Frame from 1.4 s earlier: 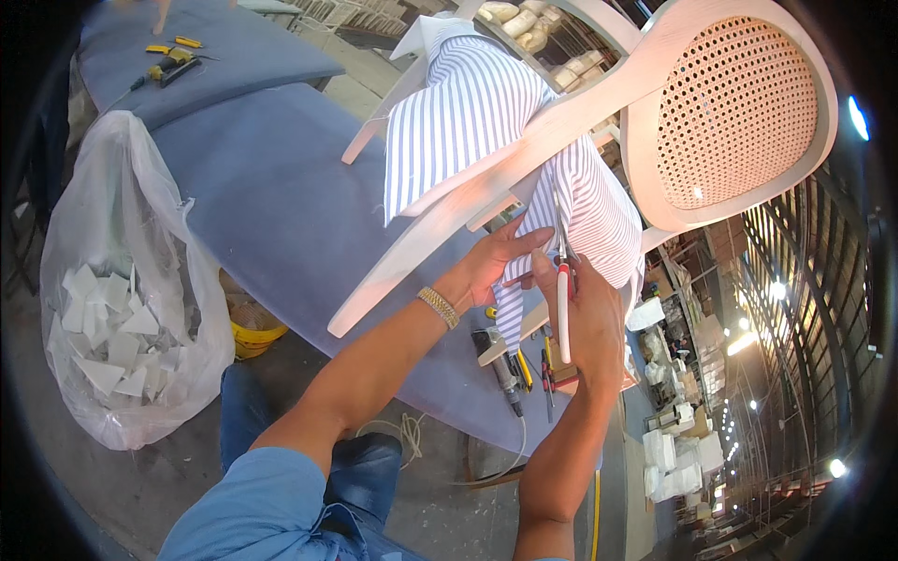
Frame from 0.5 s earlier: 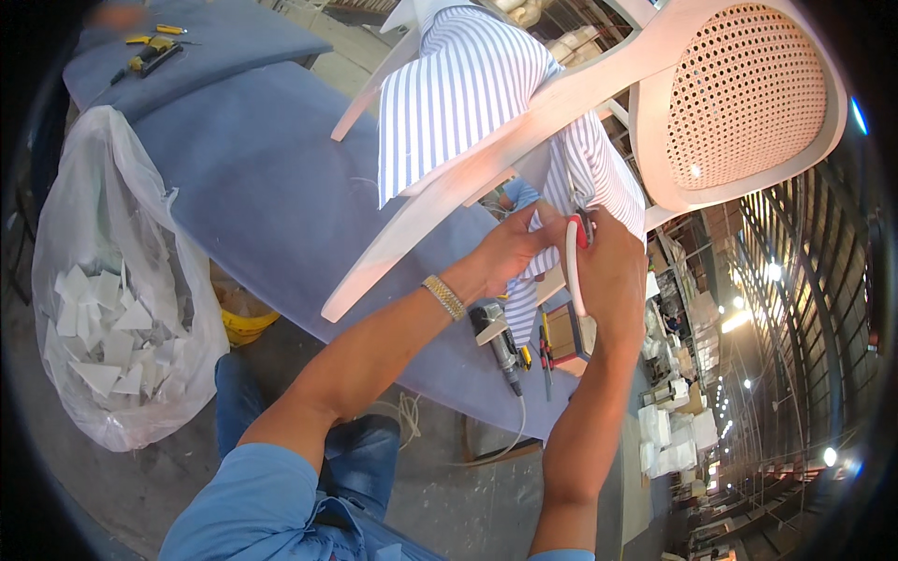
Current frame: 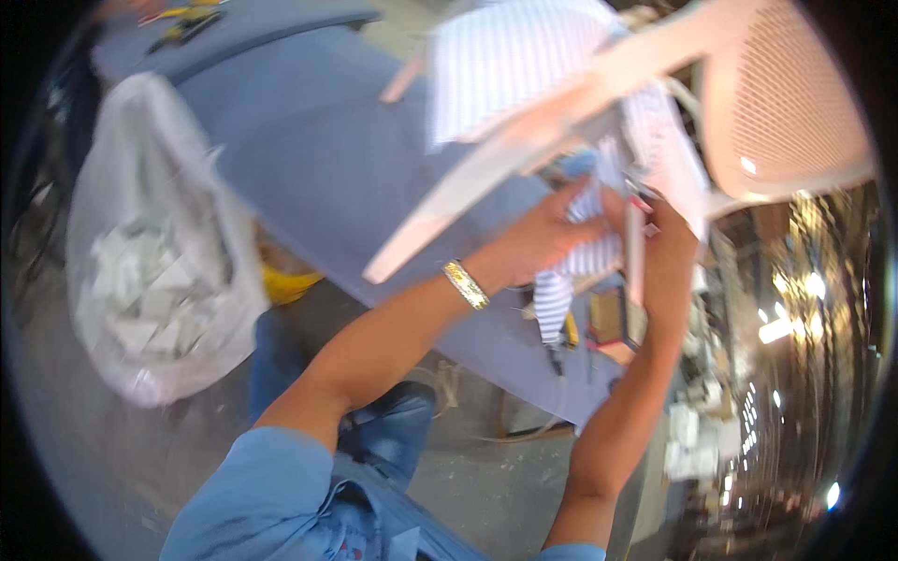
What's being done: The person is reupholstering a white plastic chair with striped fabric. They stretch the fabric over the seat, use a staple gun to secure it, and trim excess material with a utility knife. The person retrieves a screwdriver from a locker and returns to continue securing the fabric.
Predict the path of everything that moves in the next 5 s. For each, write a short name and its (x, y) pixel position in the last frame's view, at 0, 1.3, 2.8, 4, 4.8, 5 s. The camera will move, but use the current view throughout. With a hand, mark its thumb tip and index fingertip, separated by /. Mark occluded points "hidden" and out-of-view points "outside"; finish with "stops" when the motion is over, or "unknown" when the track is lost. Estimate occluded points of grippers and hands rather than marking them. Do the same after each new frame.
red and white handled scissors: (634, 208) hidden (577, 362) stops
blue and white striped fabric: (575, 91) (550, 112) (556, 99) (566, 82) (571, 56) (567, 58)
left hand: (617, 225)/(618, 203) (290, 329)/(288, 332) (532, 54)/(515, 3) (562, 79)/(534, 45) (586, 86)/(557, 43) (569, 79)/(559, 59)
right hand: (625, 209)/(642, 211) (594, 331)/(606, 331) (549, 128)/(536, 103) (497, 158)/(495, 130) (585, 48)/(603, 13) (550, 30)/outside

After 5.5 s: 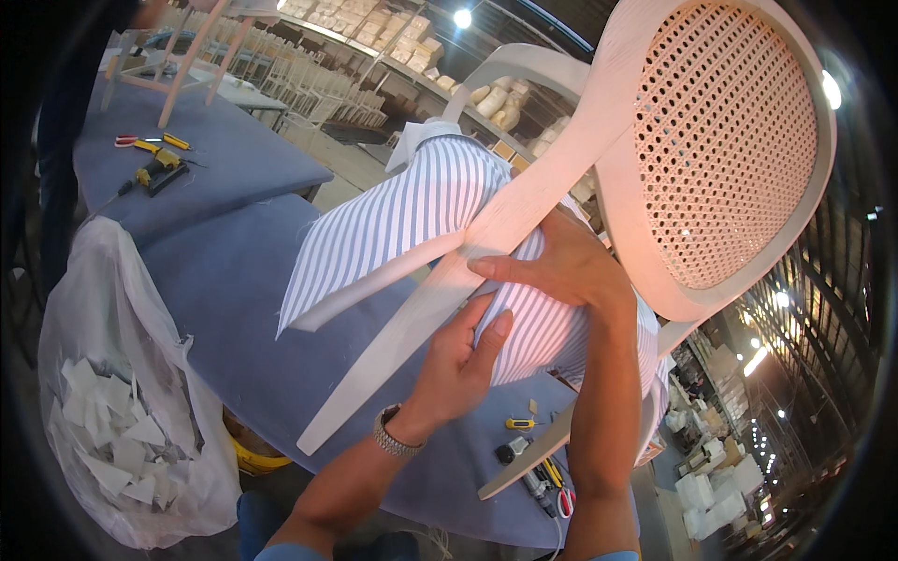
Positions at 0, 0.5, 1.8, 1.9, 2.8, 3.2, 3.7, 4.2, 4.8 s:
blue and white striped fabric: (491, 210) (471, 220) (455, 220) (456, 219) (454, 218) (445, 224) (438, 227) (444, 247) (452, 255)
left hand: (506, 321)/(507, 300) (499, 326)/(495, 310) (474, 329)/(470, 311) (477, 329)/(474, 315) (477, 321)/(472, 336) (497, 335)/(481, 336) (479, 329)/(488, 322) (472, 321)/(477, 307) (478, 321)/(478, 311)
right hand: (478, 269)/(504, 209) (494, 285)/(511, 211) (456, 275)/(518, 200) (457, 276)/(519, 205) (472, 291)/(535, 195) (480, 288)/(530, 209) (486, 298)/(531, 201) (486, 293)/(541, 213) (482, 301)/(540, 214)

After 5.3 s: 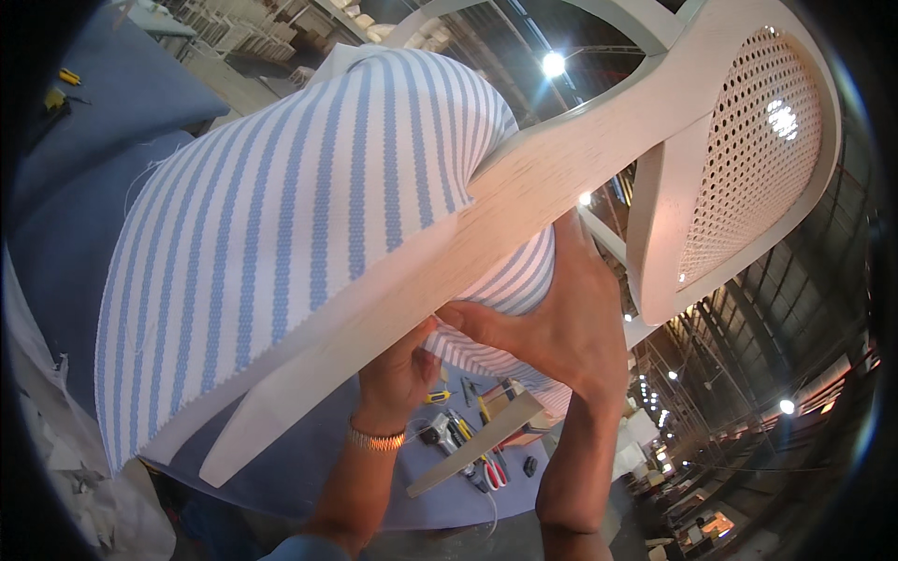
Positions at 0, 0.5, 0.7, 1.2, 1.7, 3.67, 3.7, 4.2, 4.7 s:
silver pneumatic staple gun: (455, 442) (455, 442) (455, 442) (455, 442) (455, 442) (455, 442) (455, 442) (498, 437) (524, 461)
blue and white striped fabric: (386, 217) (376, 186) (383, 181) (372, 205) (366, 213) (437, 251) (438, 250) (428, 244) (441, 259)
left hand: (431, 331)/(436, 304) (394, 307)/(423, 287) (399, 316)/(430, 277) (420, 346)/(404, 304) (407, 340)/(401, 299) (344, 266)/(389, 238) (343, 264)/(387, 236) (305, 177)/(314, 161) (339, 187)/(325, 166)
right hand: (455, 307)/(534, 190) (455, 301)/(541, 186) (450, 298)/(545, 182) (443, 305)/(538, 184) (450, 305)/(537, 179) (474, 481)/(453, 479) (475, 478)/(453, 476) (467, 427)/(462, 432) (459, 458)/(463, 454)

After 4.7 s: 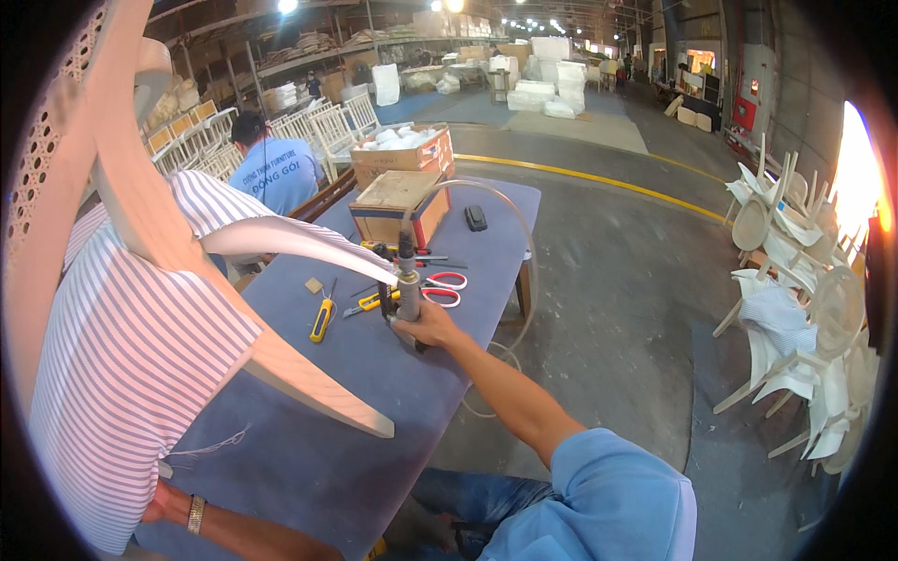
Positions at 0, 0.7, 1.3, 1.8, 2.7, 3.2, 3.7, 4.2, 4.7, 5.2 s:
silver pneumatic staple gun: (403, 297) (331, 501) (260, 479) (264, 472) (264, 466) (465, 378) (405, 330) (391, 347) stops
blue and white striped fabric: (147, 337) (97, 412) hidden hidden (92, 440) (137, 372) (118, 366) (117, 339) (129, 357) (136, 338)
left hand: (99, 496)/(95, 472) (119, 520)/(97, 475) outside/(128, 549) outside/(132, 551) (146, 528)/(118, 482) (178, 492)/(171, 454) (202, 407)/(214, 369) (147, 435)/(171, 396) (191, 431)/(216, 397) (177, 494)/(148, 492)
right hand: (396, 329)/(402, 311) (327, 467)/(303, 439) (265, 488)/(248, 469) (256, 489)/(240, 471) (268, 492)/(251, 474) (419, 391)/(420, 363) (376, 328)/(369, 337) (259, 389)/(219, 341) (215, 390)/(208, 367) (219, 313)/(202, 301)

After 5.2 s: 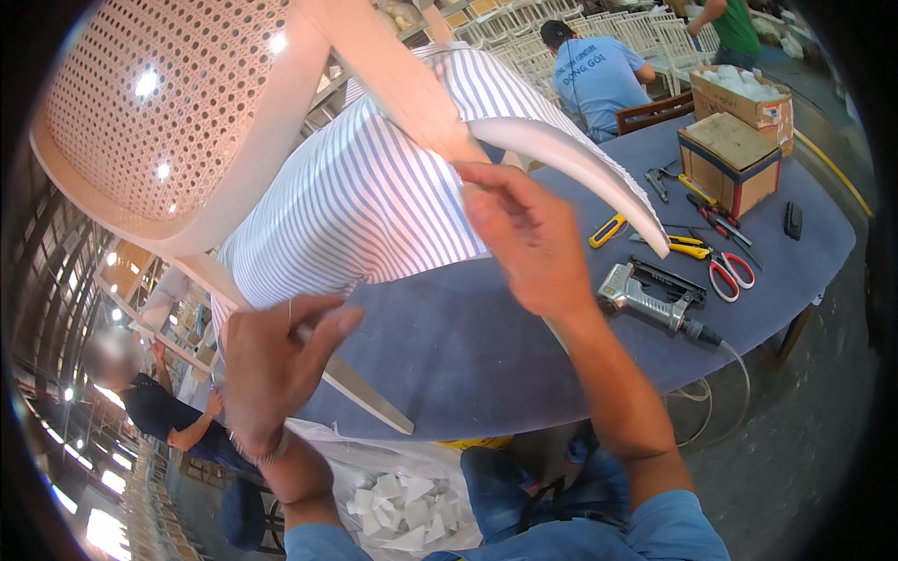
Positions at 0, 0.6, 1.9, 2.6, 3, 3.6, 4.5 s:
blue and white striped fabric: (372, 189) (380, 205) (383, 213) (383, 208) (407, 185) (417, 202) (423, 206)
left hand: (346, 312)/(328, 297) (280, 234)/(290, 178) (357, 119)/(376, 97) (377, 116)/(366, 122) (386, 144)/(369, 116) (390, 155)/(370, 113) (395, 162)/(361, 122)
right hand: (465, 194)/(458, 174) (460, 193)/(450, 194) (406, 234)/(412, 159) (423, 240)/(409, 223) (432, 245)/(430, 221) (429, 247)/(429, 260) (454, 244)/(428, 258)

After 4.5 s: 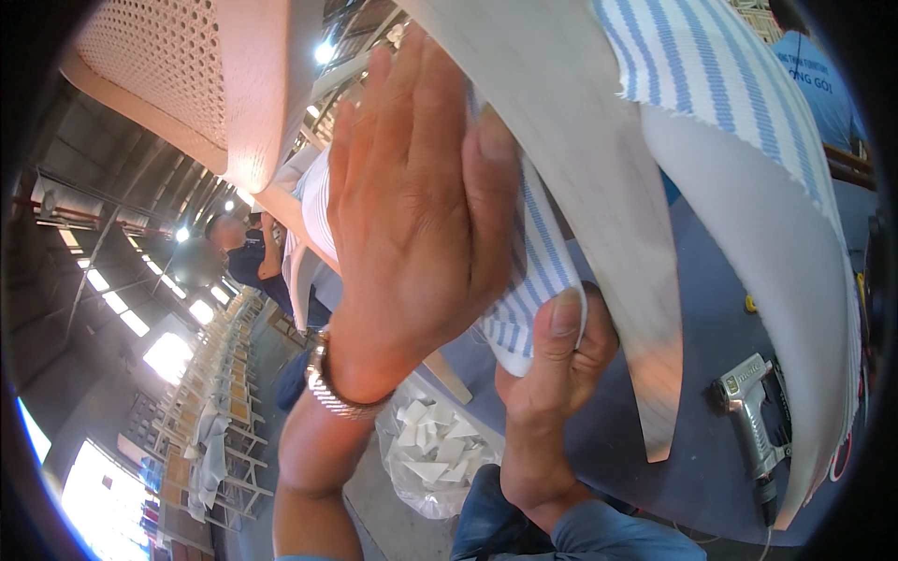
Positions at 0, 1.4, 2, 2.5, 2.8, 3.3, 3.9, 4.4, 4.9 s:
silver pneumatic staple gun: (755, 418) (755, 418) (755, 418) (755, 418) (755, 418) (755, 418) (764, 407) (781, 405) (498, 468)
blue and white striped fabric: (530, 217) (515, 172) (537, 154) (554, 160) (541, 154) (572, 143) (451, 138) (525, 160) (509, 167)
left hand: (490, 132)/(446, 49) (533, 239)/(453, 49) (563, 251)/(448, 47) (568, 241)/(464, 41) (563, 238)/(463, 40) (562, 218)/(461, 45) (564, 215)/(471, 51) (567, 209)/(476, 53) (533, 194)/(472, 44)
right hand: (561, 292)/(524, 285) (563, 244)/(564, 205) (598, 233)/(603, 183) (599, 245)/(590, 206) (591, 239)/(583, 198) (619, 184)/(617, 152) (747, 417)/(776, 385) (755, 432)/(786, 405) (520, 497)/(498, 425)

